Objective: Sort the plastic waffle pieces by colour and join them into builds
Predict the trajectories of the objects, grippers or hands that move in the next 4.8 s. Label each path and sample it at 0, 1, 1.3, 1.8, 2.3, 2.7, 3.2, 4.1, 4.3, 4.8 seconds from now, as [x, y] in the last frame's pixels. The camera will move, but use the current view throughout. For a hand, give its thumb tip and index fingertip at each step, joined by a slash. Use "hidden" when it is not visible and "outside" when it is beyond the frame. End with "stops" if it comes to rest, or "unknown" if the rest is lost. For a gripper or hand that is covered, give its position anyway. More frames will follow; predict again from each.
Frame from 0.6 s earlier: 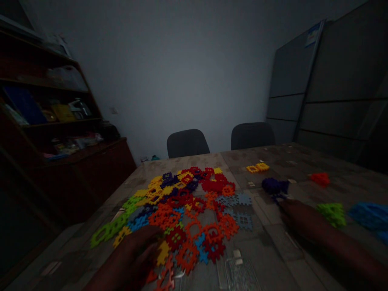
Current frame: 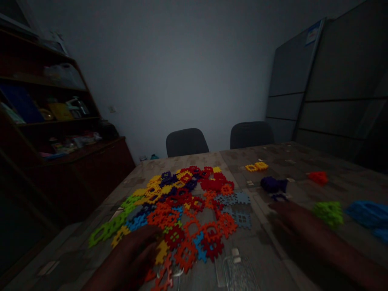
left hand: [155, 242]/[162, 236] [160, 243]/[165, 238] [163, 242]/[165, 239] [164, 241]/[166, 239] [251, 284]/[260, 251] [315, 248]/[307, 221] [325, 251]/[312, 220] [328, 249]/[309, 218] [320, 252]/[304, 222] [319, 254]/[305, 224]
right hand: [278, 222]/[269, 219] [298, 217]/[291, 219] [300, 219]/[293, 221] unknown

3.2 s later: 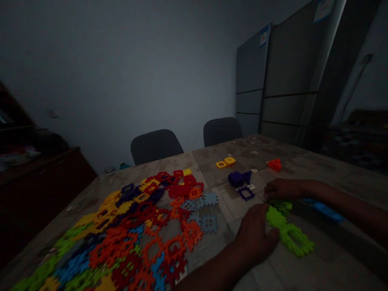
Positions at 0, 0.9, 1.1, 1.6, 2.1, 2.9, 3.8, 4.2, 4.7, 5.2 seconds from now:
left hand: [280, 236]/[270, 207] [282, 235]/[268, 207] [276, 240]/[264, 211] [275, 241]/[265, 213] [274, 245]/[266, 217] [281, 242]/[267, 211] [277, 249]/[265, 215] [191, 267]/[194, 238] [95, 265]/[110, 251] [101, 277]/[120, 257]

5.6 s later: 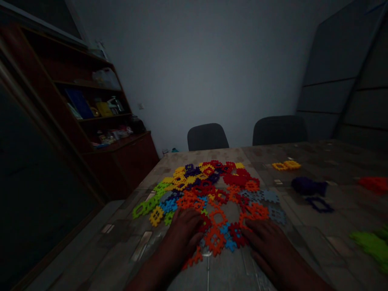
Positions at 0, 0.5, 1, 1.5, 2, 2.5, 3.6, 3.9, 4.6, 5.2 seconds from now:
dark red window waffle piece: [205, 224] [199, 212] [240, 277] [235, 277] [235, 283] [235, 283] [240, 287] [240, 285] [254, 289] [252, 288]
dark red window waffle piece: [238, 234] [238, 234] [238, 234] [244, 247] [247, 258] [250, 272] [243, 279] [243, 281] [255, 285] [252, 285]
left hand: [201, 232]/[207, 222] [193, 215]/[200, 216] [226, 273]/[224, 285] [227, 275]/[227, 266] outside/[230, 272] [208, 249]/[212, 236] [192, 225]/[196, 224] [204, 238]/[209, 224] [213, 253]/[217, 228] [210, 233]/[215, 234]
right hand: [257, 247]/[239, 231] [253, 250]/[237, 236] [250, 254]/[241, 253] [263, 249]/[250, 241] [255, 268]/[236, 242] [252, 290]/[237, 238] outside/[226, 252] outside/[227, 254] outside/[235, 251] [257, 270]/[246, 253]

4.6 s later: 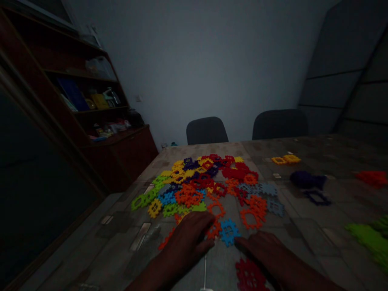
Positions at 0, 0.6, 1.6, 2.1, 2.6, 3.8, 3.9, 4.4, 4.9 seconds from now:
dark red window waffle piece: [250, 276] [248, 276] [234, 275] [228, 275] [228, 278] [223, 269] [226, 269] [251, 284] [247, 281]
dark red window waffle piece: [250, 273] [248, 273] [251, 269] [248, 277] [248, 277] [248, 281] [248, 279] [254, 283] [249, 282]
dark red open frame piece: [219, 189] [219, 189] [219, 188] [232, 198] [267, 268] hidden hidden [268, 260] [272, 262]
left hand: [210, 243]/[215, 219] [208, 225]/[212, 226] [250, 285]/[247, 261] [223, 280]/[224, 252] outside/[238, 258] outside/[228, 245] outside/[228, 254] outside/[260, 267] outside/[238, 251]
right hand: outside/[232, 241] [253, 259]/[242, 243] [220, 194]/[220, 189] [237, 209]/[225, 188] outside/[254, 259] [247, 286]/[240, 265] [257, 286]/[247, 264] [266, 252]/[257, 246] [272, 247]/[273, 252]

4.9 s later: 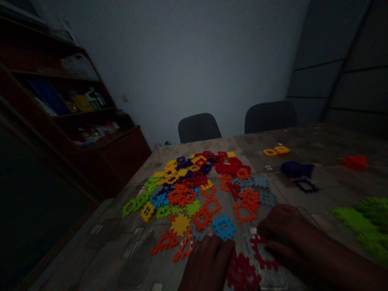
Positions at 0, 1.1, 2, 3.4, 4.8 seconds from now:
dark red window waffle piece: [242, 274] [248, 272] [243, 270] hidden [228, 264]
dark red window waffle piece: [245, 274] [249, 272] [245, 270] hidden [228, 264]
solid red waffle piece: [222, 169] [222, 169] [222, 169] [223, 168] [220, 199]
left hand: [239, 288]/[234, 245] [241, 278]/[244, 240] outside/[241, 240] unknown
right hand: [265, 238]/[266, 243] [282, 259]/[265, 243] [276, 261]/[258, 239] [225, 171]/[225, 166] [231, 212]/[220, 181]

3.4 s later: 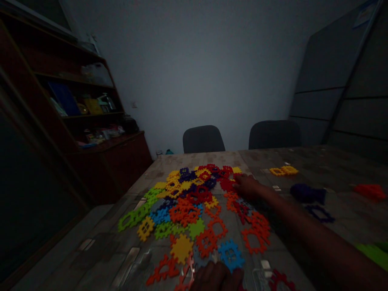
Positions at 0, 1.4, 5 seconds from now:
solid red waffle piece: [228, 184] [228, 222] outside
right hand: [230, 188]/[231, 182] [240, 238]/[227, 200] [263, 255]/[254, 249]

